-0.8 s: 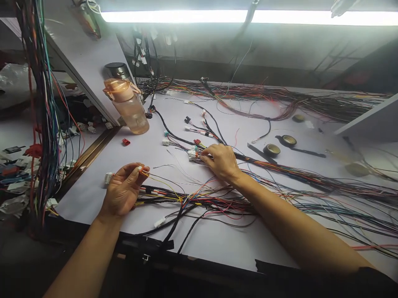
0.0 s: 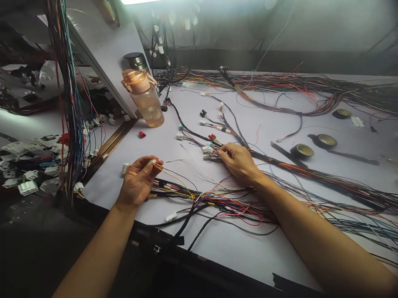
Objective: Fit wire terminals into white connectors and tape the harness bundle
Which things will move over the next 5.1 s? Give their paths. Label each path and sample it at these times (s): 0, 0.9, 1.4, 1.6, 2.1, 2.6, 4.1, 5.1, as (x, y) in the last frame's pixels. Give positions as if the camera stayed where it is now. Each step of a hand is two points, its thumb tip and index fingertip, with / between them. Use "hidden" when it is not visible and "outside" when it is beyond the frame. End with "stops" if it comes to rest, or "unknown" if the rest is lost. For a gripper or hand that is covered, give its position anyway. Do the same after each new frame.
thin dark wire with metal terminal: (177, 160) (177, 160) (177, 160) (178, 162) (175, 160) (174, 165) (165, 174) (166, 168)
right hand: (219, 152)/(218, 155) (217, 152)/(217, 154) (183, 159)/(184, 156) (179, 163)/(183, 161) (183, 160)/(187, 165) (181, 165)/(183, 171) (167, 172)/(169, 177) (165, 166)/(169, 170)

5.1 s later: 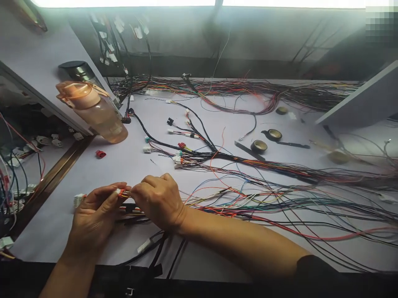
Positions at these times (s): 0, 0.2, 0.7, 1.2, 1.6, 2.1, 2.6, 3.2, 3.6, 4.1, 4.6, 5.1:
thin dark wire with metal terminal: (131, 193) (130, 192) (130, 193) (130, 196) (131, 197) (139, 196) (136, 195) (138, 192) stops
right hand: (128, 192)/(136, 194) (128, 191)/(134, 193) (131, 192)/(134, 196) (131, 194)/(133, 198) (134, 195)/(135, 197) (156, 190)/(156, 195) (178, 147)/(178, 154) (180, 166)/(183, 162) (183, 166)/(181, 160) (183, 165)/(182, 164) (184, 165)/(184, 166) (187, 163)/(184, 166)

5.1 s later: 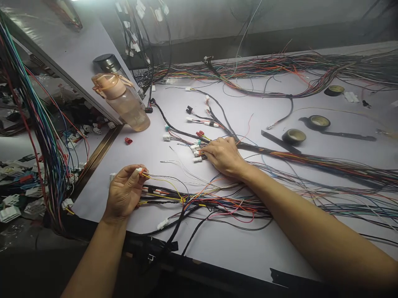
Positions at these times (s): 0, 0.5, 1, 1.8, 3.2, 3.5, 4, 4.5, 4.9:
small white connector with orange and yellow wires: (143, 172) (140, 175) (132, 180) (130, 182) (135, 183) (134, 184) (136, 185) (140, 183) (137, 179)
thin pale wire with metal terminal: (176, 154) (176, 154) (169, 162) (157, 172) (156, 175) (159, 176) (159, 177) (156, 178) (160, 181)
left hand: (140, 172)/(139, 168) (139, 173)/(140, 169) (137, 176)/(139, 172) (134, 177)/(138, 173) (141, 180)/(143, 176) (141, 180)/(142, 177) (143, 182)/(143, 179) (144, 181)/(144, 176) (138, 176)/(139, 171)
right hand: (204, 152)/(202, 155) (199, 153)/(198, 150) (164, 163)/(170, 164) (153, 172)/(156, 178) (149, 176)/(155, 179) (152, 177)/(156, 180) (151, 178)/(155, 181) (151, 180)/(155, 182) (166, 186)/(172, 190)

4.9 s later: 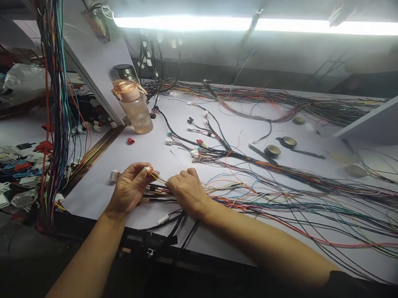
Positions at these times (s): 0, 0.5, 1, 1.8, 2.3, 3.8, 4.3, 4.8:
small white connector with orange and yellow wires: (150, 171) (151, 169) (153, 168) (152, 168) (153, 168) (160, 168) stops
left hand: (148, 170)/(148, 167) (147, 168)/(148, 165) (149, 167)/(147, 164) (149, 166)/(147, 163) (149, 166)/(147, 163) (201, 153)/(202, 151) (199, 149)/(202, 149) (200, 147)/(201, 149)
right hand: (169, 183)/(173, 188) (205, 158)/(203, 158) (204, 155)/(204, 157) (204, 157)/(203, 157) (204, 156)/(204, 157) (206, 157)/(204, 152) stops

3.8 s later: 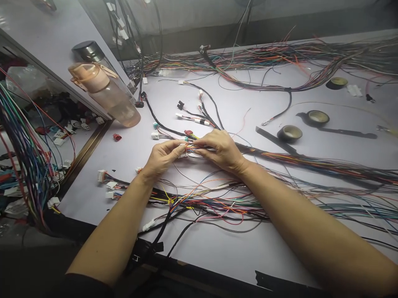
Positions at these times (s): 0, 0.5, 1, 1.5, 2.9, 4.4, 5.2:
white connector on taped harness branch: (188, 147) (186, 144) (185, 143) stops
left hand: (186, 148)/(189, 145) (183, 144)/(188, 142) (183, 141)/(187, 142) (183, 138)/(185, 138) stops
right hand: (194, 152)/(192, 145) (194, 148)/(192, 145) (193, 150)/(189, 148) (191, 149)/(187, 149) (193, 151)/(187, 148) (192, 150)/(188, 148) (200, 141)/(198, 137)

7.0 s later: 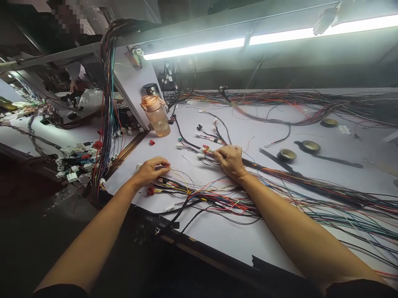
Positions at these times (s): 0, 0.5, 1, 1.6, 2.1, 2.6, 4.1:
small white connector with orange and yellow wires: (168, 168) (180, 163) (175, 162) stops
left hand: (170, 170)/(171, 167) (180, 164)/(180, 158) (172, 162)/(174, 158) (169, 160)/(170, 156) stops
right hand: (213, 152)/(215, 157) (212, 152)/(214, 156) (211, 155)/(212, 157) (290, 175)/(285, 176) (256, 215)/(251, 211) (227, 222)/(225, 219) (248, 207)/(245, 215)

